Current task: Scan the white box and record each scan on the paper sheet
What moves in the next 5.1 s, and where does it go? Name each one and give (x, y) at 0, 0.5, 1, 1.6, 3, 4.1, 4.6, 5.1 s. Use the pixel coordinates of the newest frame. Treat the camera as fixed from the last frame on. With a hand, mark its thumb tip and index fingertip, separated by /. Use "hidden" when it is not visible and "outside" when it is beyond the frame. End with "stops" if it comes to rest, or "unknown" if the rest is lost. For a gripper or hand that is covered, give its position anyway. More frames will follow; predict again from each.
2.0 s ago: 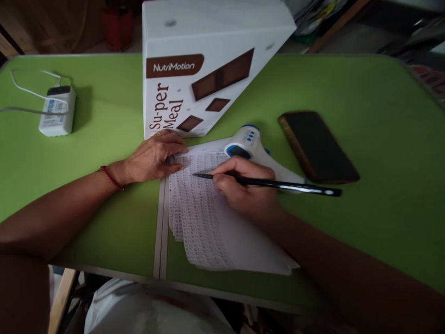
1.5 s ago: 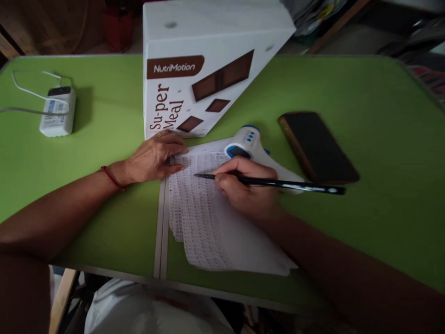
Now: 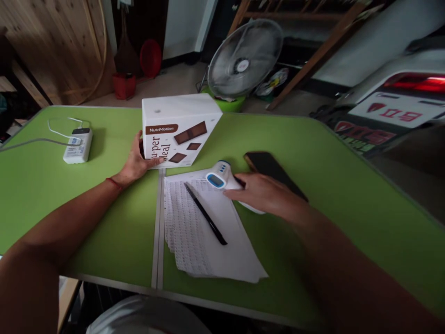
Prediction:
white NutriMotion box: (194, 141) (201, 152) (202, 155) (200, 154) (204, 153) (183, 131) (187, 130) (187, 130)
white and blue handheld scanner: (228, 180) (269, 179) (233, 188) (225, 185) (224, 185) (225, 183) (224, 179) (224, 179)
right hand: (226, 191)/(235, 189) (236, 194)/(227, 179) (210, 192)/(204, 194) (206, 188)/(198, 192) (205, 190)/(196, 193) (210, 191)/(229, 194) (194, 203)/(194, 198) unknown

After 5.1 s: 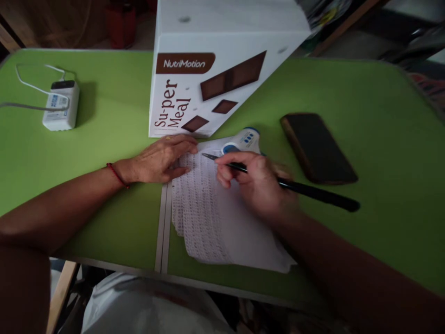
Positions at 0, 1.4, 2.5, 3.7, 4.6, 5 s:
left hand: (187, 175)/(197, 160) (182, 161)/(192, 154) stops

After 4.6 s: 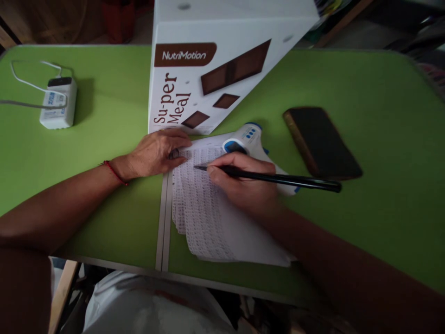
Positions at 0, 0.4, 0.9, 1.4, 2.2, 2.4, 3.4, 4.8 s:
black pen: (265, 177) (267, 176) (269, 176) (272, 176) stops

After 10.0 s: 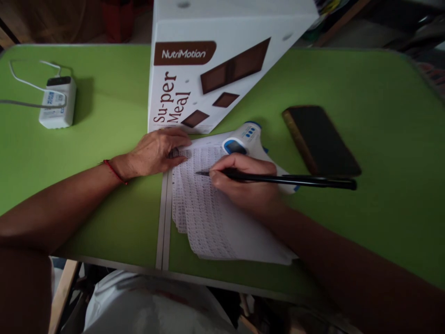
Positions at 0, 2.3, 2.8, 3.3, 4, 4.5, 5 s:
white NutriMotion box: (214, 56) (194, 69) (216, 94) (231, 107) (232, 105) stops
white and blue handheld scanner: (251, 144) (246, 146) (346, 158) (285, 155) (280, 151) (267, 149) (270, 150)
black pen: (273, 179) (276, 236) stops
left hand: (181, 157)/(191, 150) (171, 120)/(155, 79) (186, 127)/(167, 106) (195, 147)/(172, 116) stops
right hand: (208, 173)/(211, 176) (236, 159)/(249, 159) (266, 183)/(252, 170) (243, 172)/(227, 175) (232, 165)/(219, 166) (221, 163)/(212, 171) (222, 167)/(213, 172)

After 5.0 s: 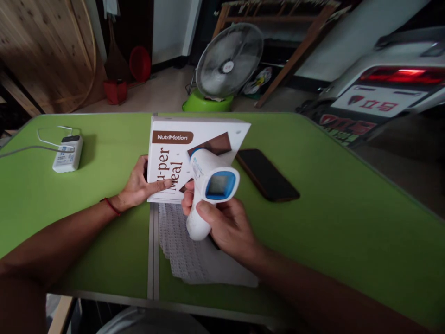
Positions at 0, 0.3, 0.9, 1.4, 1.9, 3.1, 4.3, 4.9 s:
white NutriMotion box: (191, 157) (191, 157) (193, 157) (171, 138) (178, 135) (183, 130) stops
white and blue handheld scanner: (209, 188) (209, 188) (209, 190) (210, 179) stops
black pen: (213, 242) (213, 242) (213, 242) (213, 242) (213, 242) (215, 206) (217, 202) (218, 201)
left hand: (173, 184)/(159, 162) (174, 184)/(159, 162) (173, 184)/(159, 162) (159, 165)/(143, 146) (160, 166)/(151, 140) (174, 196)/(178, 185) stops
right hand: (186, 200)/(186, 203) (188, 199)/(186, 205) (184, 205)/(187, 206) (202, 194)/(207, 187) (218, 192)/(220, 185) (194, 195)/(190, 194) stops

